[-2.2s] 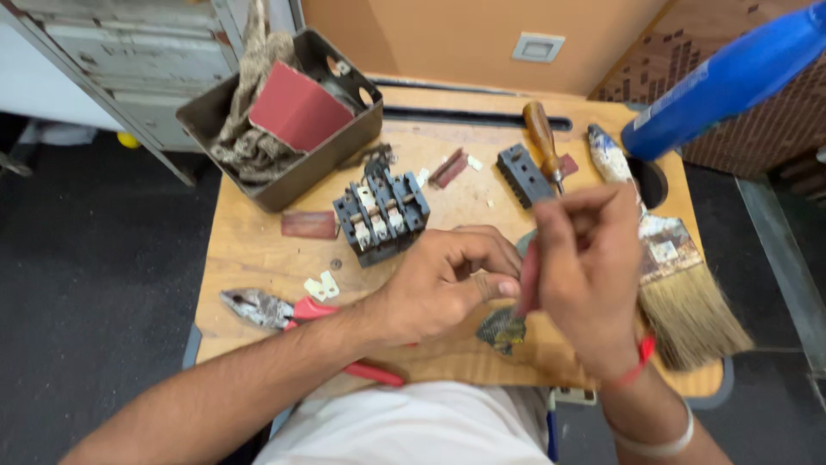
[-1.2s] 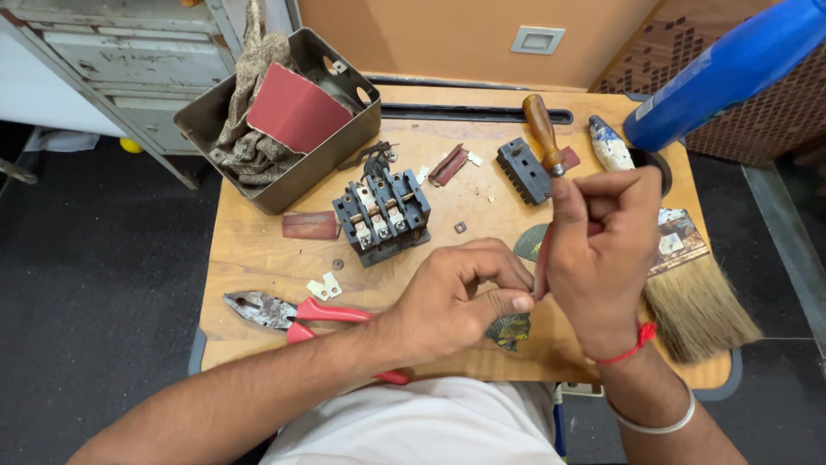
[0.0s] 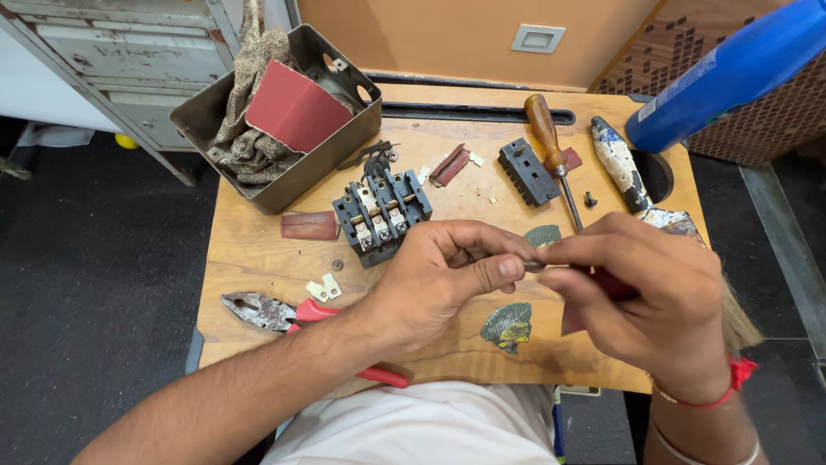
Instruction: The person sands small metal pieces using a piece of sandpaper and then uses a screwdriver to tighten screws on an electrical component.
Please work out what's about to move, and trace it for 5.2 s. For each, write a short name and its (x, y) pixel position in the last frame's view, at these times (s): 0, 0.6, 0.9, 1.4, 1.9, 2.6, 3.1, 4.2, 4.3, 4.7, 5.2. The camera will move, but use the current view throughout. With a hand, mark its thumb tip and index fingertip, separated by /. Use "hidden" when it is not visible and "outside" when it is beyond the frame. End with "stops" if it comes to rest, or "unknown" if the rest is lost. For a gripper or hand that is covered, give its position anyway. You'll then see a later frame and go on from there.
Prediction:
folded dark red sandpaper: (607, 284) (552, 276) (558, 270) (547, 289) (554, 284) (525, 270) (541, 260) (590, 267) (590, 265) (587, 265) (532, 275)
small metal contact piece: (533, 265) (538, 309) (547, 318) hidden hidden hidden (526, 270) (523, 244) (523, 242) (523, 242) (530, 258)
left hand: (518, 268)/(531, 256) (527, 311)/(520, 310) (536, 326)/(525, 324) (528, 312)/(516, 311) (529, 309)/(526, 304) (506, 263)/(505, 252) (516, 283)/(514, 272) (504, 252)/(503, 237) (504, 249)/(506, 234) (504, 243)/(513, 241) (514, 278)/(523, 270)
right hand: (541, 269)/(552, 258) (553, 212)/(558, 214) (566, 200)/(578, 207) (538, 223)/(551, 223) (554, 218)/(570, 220) (547, 204)/(566, 210) (552, 192)/(572, 199) (528, 250)/(532, 235) (529, 247)/(536, 235) (527, 252)/(537, 243) (545, 199)/(554, 206)

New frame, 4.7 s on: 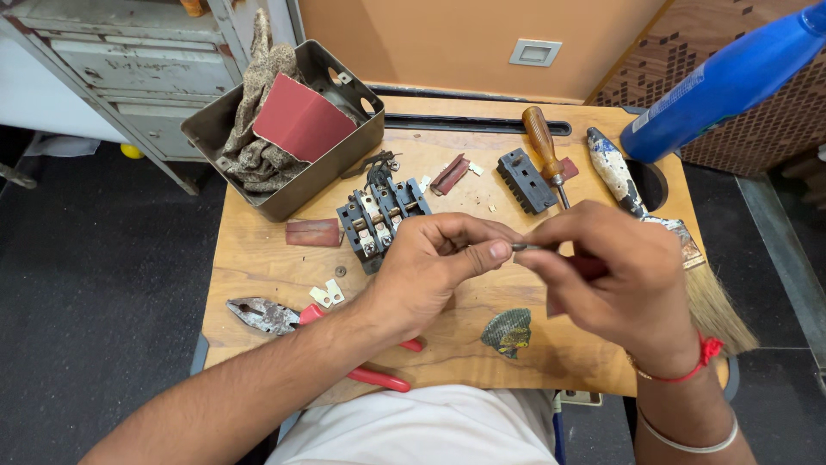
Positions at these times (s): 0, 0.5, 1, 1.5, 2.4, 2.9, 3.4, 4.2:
folded dark red sandpaper: (581, 269) (528, 279) (526, 278) (576, 232) (560, 227) (556, 250) (560, 245) (566, 247)
small metal contact piece: (519, 247) (526, 263) (533, 279) (539, 294) (510, 241) (503, 254) (508, 262) hidden
left hand: (500, 249)/(510, 246) (511, 283)/(519, 275) (509, 282)/(515, 273) (524, 300)/(532, 291) (500, 249)/(505, 241) (496, 258)/(502, 245) (499, 265)/(504, 257) (500, 265)/(506, 259)
right hand: (523, 256)/(532, 248) (539, 206)/(548, 212) (542, 211)/(546, 219) (601, 148)/(604, 177) (551, 230)/(555, 222) (513, 253)/(551, 227) (530, 234)/(562, 240) (540, 226)/(575, 241)

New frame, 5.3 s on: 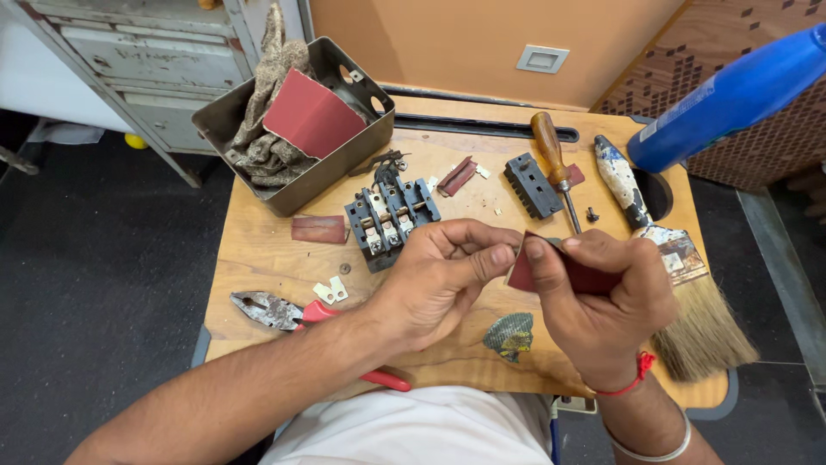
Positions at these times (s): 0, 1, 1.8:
left hand: (501, 254)/(511, 243) (506, 271)/(511, 260) (508, 273)/(511, 263)
right hand: (541, 246)/(580, 253) (525, 253)/(571, 256) (529, 242)/(572, 248)

